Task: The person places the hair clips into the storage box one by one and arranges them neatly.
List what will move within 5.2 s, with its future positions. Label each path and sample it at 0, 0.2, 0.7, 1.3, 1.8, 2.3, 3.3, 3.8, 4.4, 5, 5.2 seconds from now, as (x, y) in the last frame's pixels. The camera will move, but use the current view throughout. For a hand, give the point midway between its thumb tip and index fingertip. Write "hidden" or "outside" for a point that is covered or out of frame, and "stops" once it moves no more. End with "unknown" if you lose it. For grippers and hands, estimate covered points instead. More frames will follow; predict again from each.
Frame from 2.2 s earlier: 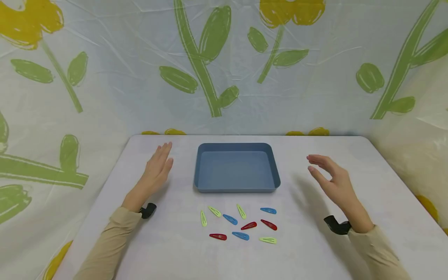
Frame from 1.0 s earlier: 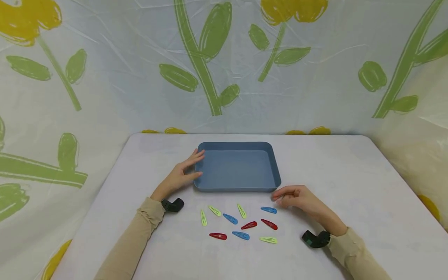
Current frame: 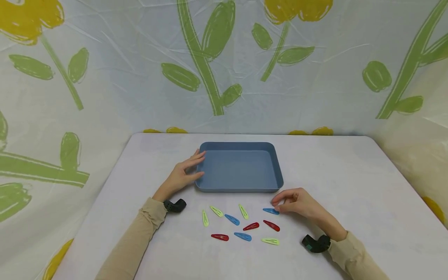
blue hair clip: (271, 211) (271, 211) (271, 210) (270, 211) (269, 209) (269, 208) (265, 205) (260, 204) (257, 199) (253, 187) (251, 181)
right hand: (277, 207) (276, 209) (276, 210) (274, 213) (275, 212) (275, 211) (272, 208) (267, 208) (263, 202) (259, 189) (258, 185)

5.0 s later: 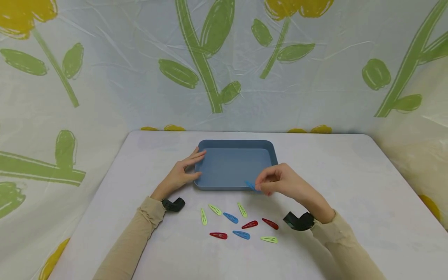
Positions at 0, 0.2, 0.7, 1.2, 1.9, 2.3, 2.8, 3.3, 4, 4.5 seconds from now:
blue hair clip: (252, 186) (250, 180) (246, 166) (239, 147) (227, 132) (223, 129) (219, 132) (216, 138) (215, 146) (215, 152)
right hand: (258, 188) (257, 183) (252, 168) (245, 150) (230, 135) (225, 132) (222, 134) (217, 139) (216, 146) (216, 153)

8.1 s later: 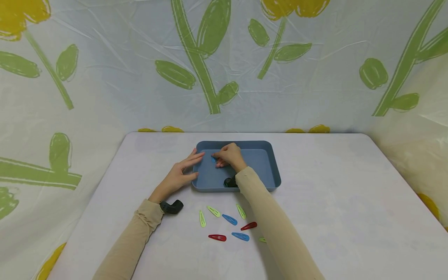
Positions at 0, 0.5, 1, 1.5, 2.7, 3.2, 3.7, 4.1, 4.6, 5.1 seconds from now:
right hand: (214, 158) (215, 158) (215, 157) (215, 152) (227, 161) (231, 177) (227, 189) (226, 200) (228, 215) (229, 220)

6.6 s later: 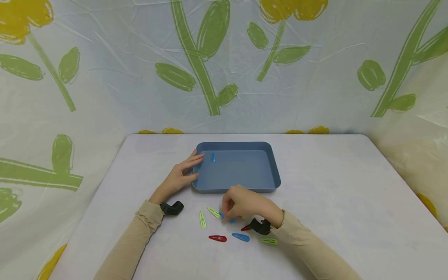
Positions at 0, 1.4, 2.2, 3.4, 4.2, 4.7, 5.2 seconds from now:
blue hair clip: (227, 218) (225, 193) (222, 167) (221, 138) (222, 146) (223, 151) (223, 154)
right hand: (227, 220) (224, 194) (221, 166) (222, 137) (223, 145) (223, 151) (224, 154)

